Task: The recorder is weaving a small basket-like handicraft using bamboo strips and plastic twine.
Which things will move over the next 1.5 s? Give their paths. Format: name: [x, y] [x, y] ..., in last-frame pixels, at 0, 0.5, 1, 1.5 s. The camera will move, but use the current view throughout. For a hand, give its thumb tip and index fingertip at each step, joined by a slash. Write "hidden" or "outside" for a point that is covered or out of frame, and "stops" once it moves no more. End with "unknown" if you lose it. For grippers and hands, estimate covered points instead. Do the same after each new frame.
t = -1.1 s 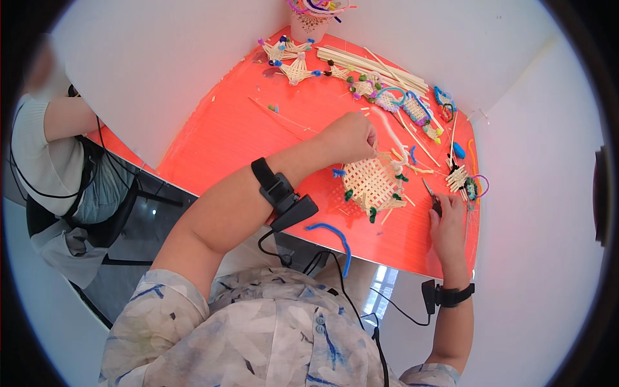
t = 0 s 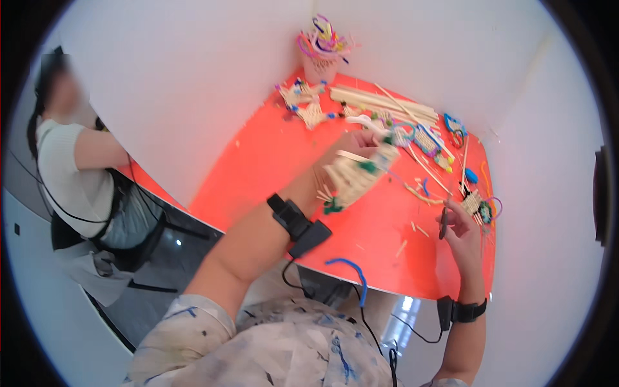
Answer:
woven bamboo basket with green ties: [356, 174] [321, 161] [376, 210] [382, 222]
black-handled scissors: [444, 219] [432, 199] [438, 207] [428, 220]
left hand: [391, 158]/[390, 160] [346, 134]/[356, 143] [387, 172]/[387, 168] [391, 187]/[394, 183]
right hand: [441, 228]/[443, 206] [423, 207]/[425, 184] [433, 213]/[441, 185] [434, 233]/[437, 204]

